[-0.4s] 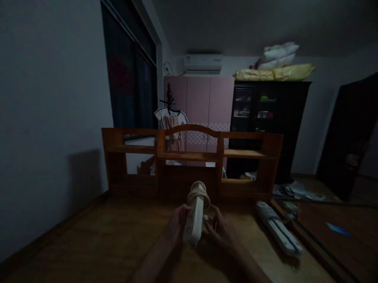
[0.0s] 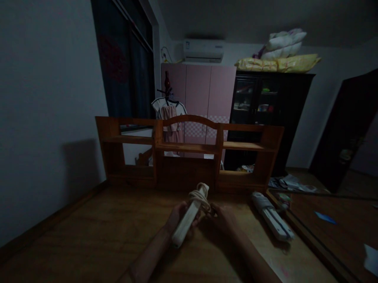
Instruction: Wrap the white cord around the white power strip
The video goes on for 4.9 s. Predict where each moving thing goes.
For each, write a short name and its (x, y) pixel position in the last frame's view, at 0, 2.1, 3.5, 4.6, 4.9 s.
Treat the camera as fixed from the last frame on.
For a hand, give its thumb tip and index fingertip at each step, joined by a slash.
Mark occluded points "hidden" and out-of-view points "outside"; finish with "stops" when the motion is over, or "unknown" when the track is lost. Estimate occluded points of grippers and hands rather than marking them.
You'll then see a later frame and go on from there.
white power strip with cord: (190, 214) (196, 223) (181, 206) (192, 218) (187, 210)
left hand: (190, 202)/(199, 210) (196, 212)/(206, 222) (182, 196)/(186, 198) (193, 204)/(200, 212) (187, 199)/(195, 202)
right hand: (209, 213)/(210, 213) (212, 204)/(212, 205) (207, 212)/(205, 208) (236, 194)/(234, 191) (219, 199)/(215, 194)

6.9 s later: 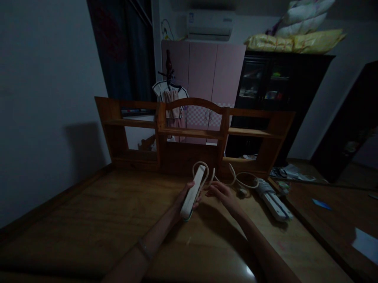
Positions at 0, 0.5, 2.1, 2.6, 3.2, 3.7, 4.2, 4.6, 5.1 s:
white power strip with cord: (193, 192) (193, 194) (196, 200) (177, 193) (181, 208) (167, 203) (181, 226) (140, 244) outside
right hand: (213, 188)/(209, 185) (214, 186)/(214, 186) (240, 138)/(240, 138) (218, 74)/(215, 76) (242, 182)/(244, 186) (222, 203)/(221, 193) (191, 177)/(191, 184) (190, 186)/(184, 167) (177, 195)/(192, 198)

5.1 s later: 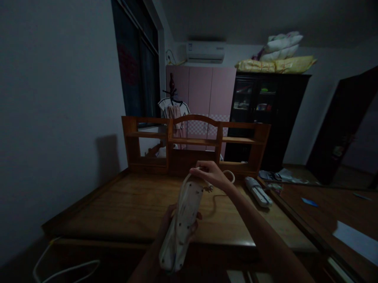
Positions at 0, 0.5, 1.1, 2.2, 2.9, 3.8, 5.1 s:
white power strip with cord: (182, 224) (187, 233) (193, 231) (186, 226) (151, 198) (134, 204) (157, 192)
left hand: (180, 202)/(198, 213) (184, 206)/(202, 206) (194, 216)/(204, 205) (189, 210)/(193, 202) (155, 184)/(163, 179) (123, 185)/(140, 175) (162, 174)/(169, 174)
right hand: (192, 171)/(199, 176) (195, 174)/(203, 181) (196, 174)/(204, 180) (190, 186)/(196, 198) (206, 182)/(206, 184) (208, 146)/(201, 135) (192, 194)/(192, 194)

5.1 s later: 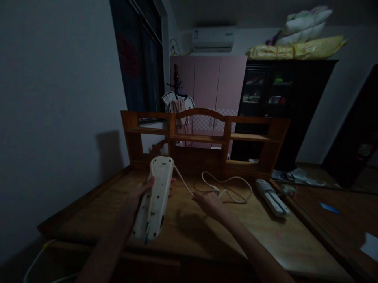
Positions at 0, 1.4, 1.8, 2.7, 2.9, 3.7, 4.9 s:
white power strip with cord: (154, 198) (209, 192) (208, 187) (205, 184) (205, 185) (199, 191) (202, 193)
left hand: (157, 179)/(168, 177) (209, 199)/(215, 186) (210, 194)/(207, 175) (210, 192)/(206, 174) (209, 192)/(205, 174) (203, 181)/(204, 176) (206, 184)/(208, 182)
right hand: (195, 200)/(195, 198) (219, 179)/(219, 180) (217, 176)/(215, 181) (210, 184)/(210, 168) (209, 184)/(208, 169) (209, 182)/(209, 181) (209, 182)/(211, 188)

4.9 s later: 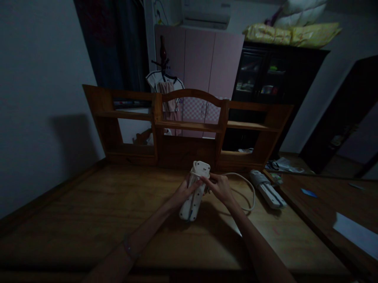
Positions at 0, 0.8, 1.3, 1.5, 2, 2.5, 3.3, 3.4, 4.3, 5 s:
white power strip with cord: (195, 191) (197, 190) (197, 188) (196, 188) (196, 186) (187, 172) (186, 176) (191, 176) (207, 197) (174, 166)
left hand: (201, 181)/(202, 177) (204, 192)/(203, 181) (202, 189)/(202, 179) (202, 189)/(199, 177) (200, 190)/(193, 170) (190, 182)/(185, 162) (179, 185)/(197, 170) (182, 185)/(201, 173) (199, 197)/(211, 190) (183, 170)/(166, 158)
right hand: (203, 178)/(206, 184) (206, 175)/(209, 184) (207, 175)/(207, 181) (207, 175)/(208, 184) (206, 174)/(204, 181) (206, 183)/(206, 183) (207, 180)/(208, 180) (214, 175)/(214, 175) (217, 177)/(222, 180) (203, 182)/(213, 169)

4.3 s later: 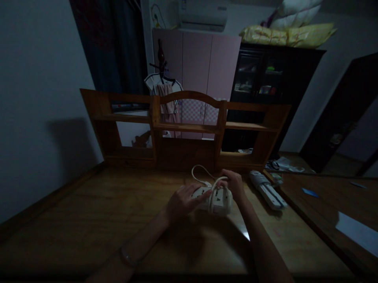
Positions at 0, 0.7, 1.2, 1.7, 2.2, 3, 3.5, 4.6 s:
white power strip with cord: (207, 200) (173, 169) (170, 175) (182, 179) (181, 178) (178, 176) (180, 178) (169, 171)
left hand: (198, 200)/(210, 193) (181, 172)/(165, 160) (178, 173)/(165, 165) (187, 179)/(187, 177) (185, 178)/(188, 177) (182, 176)/(186, 175) (185, 178)/(188, 177) (172, 171)/(178, 171)
right hand: (216, 178)/(221, 181) (202, 184)/(213, 171) (218, 187)/(218, 169) (229, 185)/(235, 168) (227, 180)/(235, 165) (234, 170)/(231, 165) (229, 171)/(229, 163) (196, 155)/(190, 149)

